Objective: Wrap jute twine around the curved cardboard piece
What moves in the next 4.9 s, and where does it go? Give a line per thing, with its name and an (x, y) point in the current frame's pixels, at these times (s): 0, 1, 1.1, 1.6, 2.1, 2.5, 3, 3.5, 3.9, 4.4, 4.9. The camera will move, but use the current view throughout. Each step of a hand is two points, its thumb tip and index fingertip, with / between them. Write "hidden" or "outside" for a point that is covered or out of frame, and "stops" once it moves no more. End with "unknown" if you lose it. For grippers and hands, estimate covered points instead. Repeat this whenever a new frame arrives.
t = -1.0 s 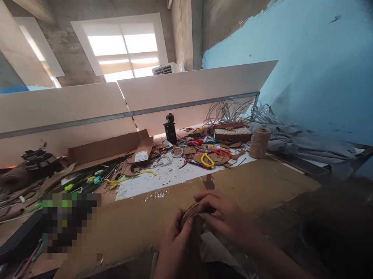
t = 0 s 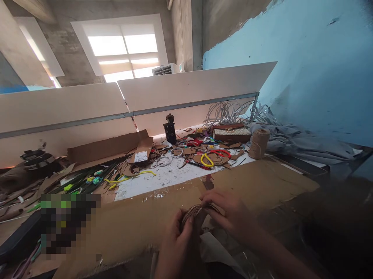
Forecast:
right hand: (207, 205)/(204, 209) (206, 208)/(204, 213) (206, 208)/(204, 213) (204, 210)/(204, 214) (201, 213)/(198, 209) (204, 213)/(199, 204) (203, 212)/(197, 205) (205, 215)/(199, 205) (200, 216)/(198, 215) (200, 219)/(199, 217) (200, 220)/(199, 217)

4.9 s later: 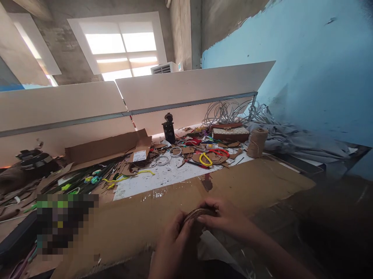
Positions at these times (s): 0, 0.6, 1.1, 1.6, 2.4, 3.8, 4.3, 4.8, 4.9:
curved twine-covered cardboard piece: (198, 215) (195, 212) (195, 210) (185, 178) (175, 162) (163, 171) (154, 173) (160, 171) (160, 175)
jute twine strand: hidden hidden hidden hidden hidden (182, 163) (188, 171) (188, 160) (184, 164)
left hand: (195, 216)/(197, 224) (192, 212)/(196, 218) (188, 214)/(192, 220) (181, 180)/(182, 186) (173, 158)/(170, 164) (173, 156)/(171, 162) (160, 153)/(160, 153) (168, 153)/(167, 155) (167, 156)/(167, 160)
right hand: (198, 218)/(198, 215) (197, 210)/(200, 212) (197, 208)/(199, 210) (195, 174)/(193, 177) (182, 158)/(186, 164) (192, 169)/(192, 173) unknown

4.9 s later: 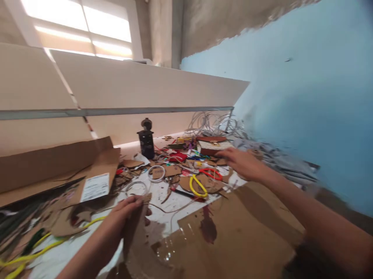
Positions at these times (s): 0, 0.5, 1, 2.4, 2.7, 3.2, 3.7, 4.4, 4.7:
curved twine-covered cardboard piece: (136, 244) (149, 239) (154, 236) (157, 237) (158, 237) (148, 241) (144, 231) stops
scissors with yellow and red handles: (199, 178) (199, 178) (199, 178) (199, 178) (199, 178) (200, 176) (199, 180) (204, 177) (209, 177)
jute twine strand: (178, 209) (159, 214) (162, 213) (164, 213) (164, 214) (171, 215) (170, 212) (168, 210) (169, 207)
left hand: (150, 199)/(147, 201) (156, 209)/(154, 213) (160, 212)/(158, 217) (163, 213)/(163, 218) (164, 213)/(163, 220) (159, 208)/(154, 219) (153, 204)/(152, 213) (148, 205)/(150, 210) (149, 205)/(150, 211)
right hand: (229, 157)/(220, 155) (161, 216)/(164, 218) (166, 216)/(169, 218) (164, 216)/(166, 216) (165, 217)/(165, 217) (189, 184)/(188, 185) (201, 183)/(199, 175) (206, 180)/(202, 169) (211, 179)/(204, 169)

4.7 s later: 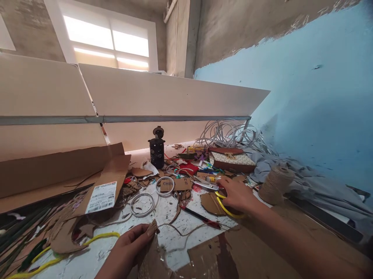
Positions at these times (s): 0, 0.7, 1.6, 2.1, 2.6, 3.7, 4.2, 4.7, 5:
curved twine-covered cardboard piece: (150, 260) (154, 261) (156, 273) (159, 277) (159, 278) (153, 271) (150, 278) (140, 239) (140, 204)
scissors with yellow and red handles: (224, 195) (234, 187) (212, 243) (203, 243) (203, 244) (210, 190) (210, 193) stops
jute twine strand: (179, 232) (179, 234) (160, 228) (158, 228) (156, 230) (173, 235) stops
left hand: (157, 228)/(157, 233) (157, 228)/(155, 239) (158, 230)/(158, 238) (162, 239)/(163, 238) (163, 242)/(164, 240) (164, 234)/(162, 230) (162, 242)/(156, 238) (139, 212)/(146, 217) (131, 247)/(137, 239)
right hand: (227, 198)/(219, 185) (229, 189)/(223, 176) (228, 267)/(209, 232) (209, 260)/(197, 234) (214, 248)/(196, 231) (209, 187)/(205, 185) (162, 249)/(168, 247) (167, 212)/(172, 211) (170, 194)/(173, 194)

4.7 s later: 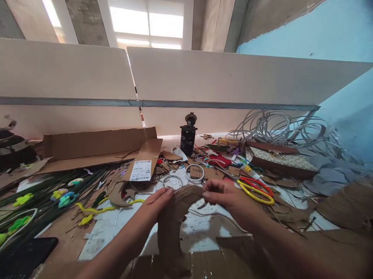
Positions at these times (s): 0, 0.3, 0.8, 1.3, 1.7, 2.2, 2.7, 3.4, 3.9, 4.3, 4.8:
curved twine-covered cardboard piece: (175, 211) (175, 181) (167, 183) (169, 184) (183, 195) (184, 208) (183, 212) (184, 210) (185, 209) (185, 209) (183, 211)
jute twine strand: (219, 215) (219, 215) (187, 210) (192, 216) (199, 222) (185, 223) (184, 228) hidden hidden hidden hidden
left hand: (175, 188)/(179, 194) (168, 215)/(170, 210) (156, 203)/(157, 202) (157, 202)/(157, 202) (177, 201)/(177, 207) (186, 214)/(190, 212) (189, 225)/(192, 218) (191, 242)/(196, 224) (194, 240)/(194, 227) (195, 239)/(194, 228) (192, 241)/(190, 232)
right hand: (202, 195)/(205, 195) (204, 178)/(206, 179) (192, 212)/(189, 210) (195, 216)/(192, 219) (204, 218)/(201, 220) (190, 217)/(186, 219) (189, 221)/(185, 223) (187, 219)/(185, 223) (187, 221)/(185, 225) (187, 221)/(186, 225) (187, 221)/(183, 227)

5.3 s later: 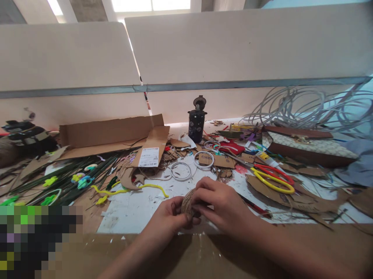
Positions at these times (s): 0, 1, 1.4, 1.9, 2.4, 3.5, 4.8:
left hand: (204, 223)/(200, 213) (202, 220)/(200, 209) (203, 215)/(199, 208) (203, 211)/(197, 208) (200, 208)/(195, 205) (198, 212)/(196, 204) (201, 204)/(196, 205)
right hand: (197, 203)/(193, 207) (201, 201)/(201, 202) (202, 199)/(200, 202) (202, 200)/(201, 201) (202, 199)/(196, 199) (200, 195)/(197, 191) (202, 203)/(194, 197)

